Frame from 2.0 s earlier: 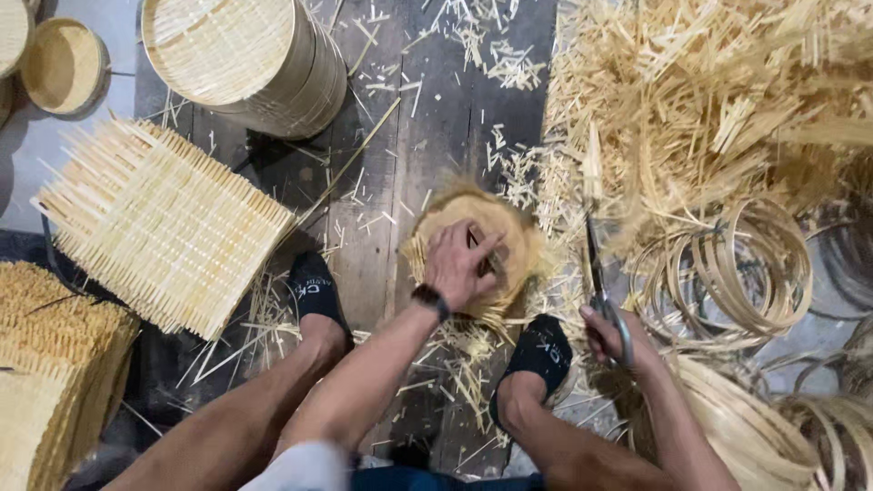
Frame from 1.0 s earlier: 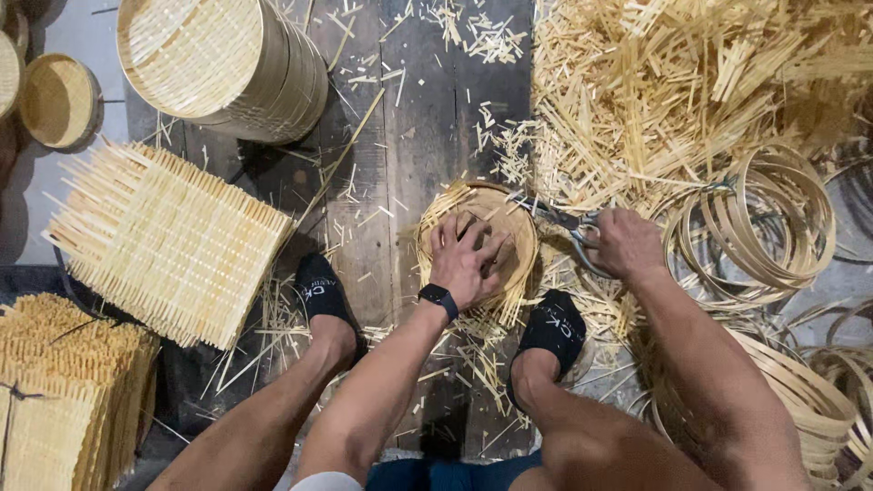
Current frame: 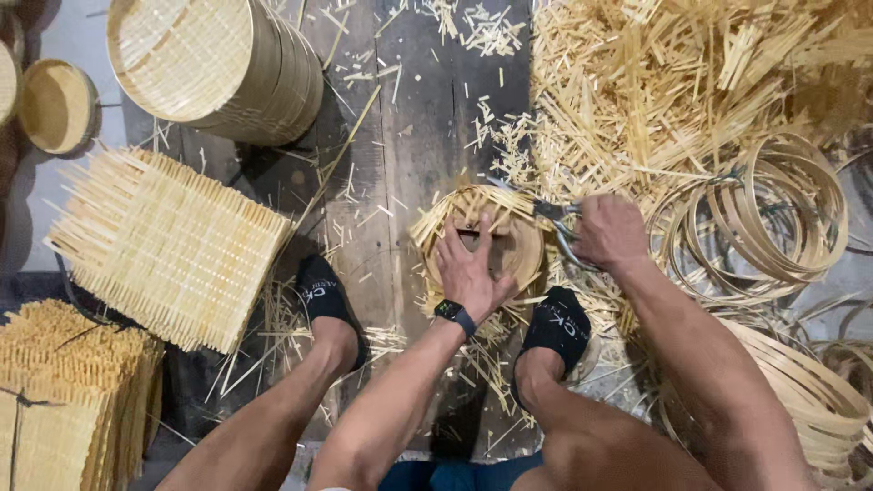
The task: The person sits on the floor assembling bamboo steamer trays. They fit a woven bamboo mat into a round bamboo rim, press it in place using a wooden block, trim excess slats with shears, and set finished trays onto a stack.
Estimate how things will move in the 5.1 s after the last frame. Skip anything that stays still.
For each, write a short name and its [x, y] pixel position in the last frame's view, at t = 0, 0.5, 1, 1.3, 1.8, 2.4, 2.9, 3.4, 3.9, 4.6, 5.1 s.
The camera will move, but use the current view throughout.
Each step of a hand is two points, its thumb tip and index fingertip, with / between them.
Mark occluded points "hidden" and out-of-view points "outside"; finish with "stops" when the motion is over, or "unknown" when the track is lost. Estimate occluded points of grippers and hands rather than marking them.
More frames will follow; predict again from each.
metal shears: [555, 215] [571, 206] [544, 219] [549, 217] [548, 220] [559, 217] [536, 212] [608, 201] [613, 209] stops
round woven bamboo tray: [484, 248] [481, 248] [485, 256] [480, 252] [476, 254] [476, 250] [481, 255] [482, 257] [497, 270] [492, 266] [480, 243]
round wooden press block: [486, 248] [482, 247] [486, 254] [483, 252] [477, 253] [479, 250] [484, 255] [481, 260] [493, 270] [491, 260] [480, 236]
left hand: [507, 275]/[485, 212] [479, 293]/[506, 227] [472, 287]/[522, 250] [520, 267]/[484, 222] [492, 294]/[505, 234] [505, 281]/[494, 213] [487, 292]/[524, 250] [474, 199]/[464, 193] [509, 207]/[497, 204] [450, 228]/[438, 225] [449, 264]/[464, 262]
right hand: [578, 232]/[597, 215] [585, 220]/[604, 218] [579, 234]/[595, 222] [569, 233]/[599, 221] [580, 229]/[596, 226] [576, 230]/[595, 213] [564, 229]/[581, 208] [586, 242]/[608, 248] [538, 235]/[545, 233] [543, 254]/[540, 259] [525, 260]/[521, 265]

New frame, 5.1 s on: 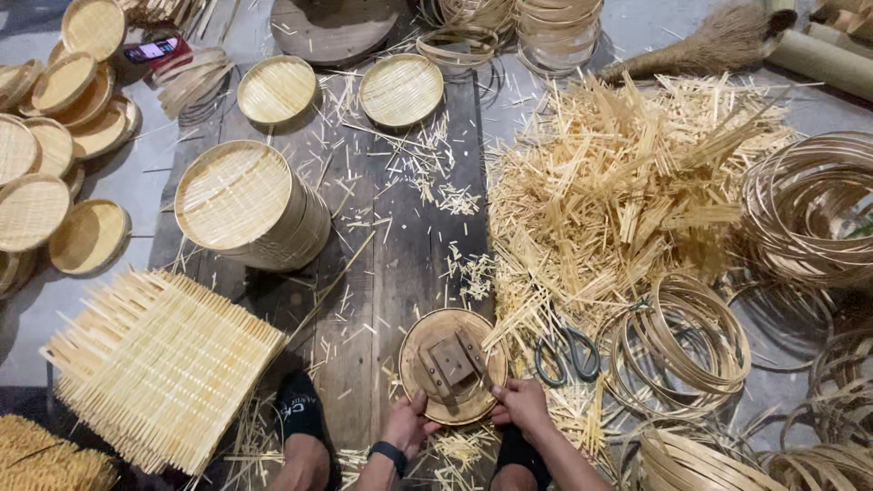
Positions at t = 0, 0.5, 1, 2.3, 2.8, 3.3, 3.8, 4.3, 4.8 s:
round woven bamboo tray: [452, 366] [448, 358] [441, 324] [380, 126] [373, 113] stops
round wooden press block: [452, 363] [454, 354] [479, 349] [520, 374] [437, 341] [433, 337] hidden hidden hidden
square woven bamboo mat: [166, 368] [166, 368] [166, 368] [166, 368] [166, 368] [141, 337] [429, 345] [433, 354] [418, 361]
left hand: [423, 389]/[437, 387] [418, 374]/[424, 376] [436, 338]/[430, 315] [455, 313]/[449, 322] [296, 354]/[260, 325] [188, 343]/[191, 341] [441, 422]/[451, 404] [378, 364]/[374, 357] [372, 372]/[351, 354]
right hand: [493, 385]/[490, 390] [489, 381]/[483, 390] [482, 352]/[486, 340] [553, 384]/[535, 367] [482, 364]/[475, 377] [510, 374]/[501, 380] [498, 345]/[498, 346] [484, 362]/[487, 354] [676, 348]/[680, 345]

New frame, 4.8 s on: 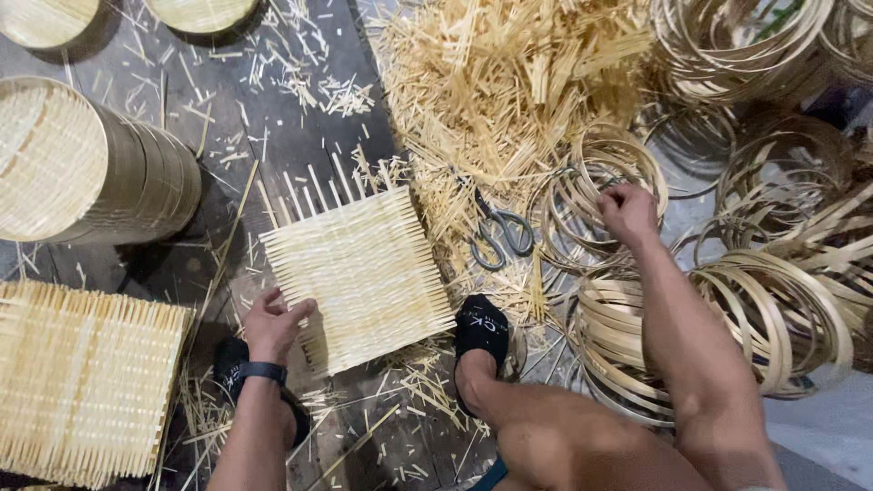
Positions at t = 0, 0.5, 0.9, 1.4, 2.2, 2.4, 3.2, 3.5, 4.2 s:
square woven bamboo mat: [359, 277] [355, 259] stops
bamboo rim hoop: [614, 184] [629, 195] [470, 331] [471, 354] [382, 264] [381, 261] [371, 257] [368, 258] [377, 252]
left hand: [311, 301]/[284, 292] [336, 224]/[332, 203] [365, 250]/[386, 236] [330, 225]/[375, 286] [263, 218]/[274, 253] [267, 223]/[277, 256] [314, 280]/[306, 276] [306, 275]/[303, 271] [314, 263]/[309, 261]
right hand: [600, 190]/[602, 187] [598, 263]/[589, 250] [416, 264]/[417, 228] [377, 288]/[377, 275] [448, 184]/[445, 227] [442, 183]/[461, 226] [422, 230]/[427, 218] [419, 231]/[423, 221] [428, 223]/[433, 216]

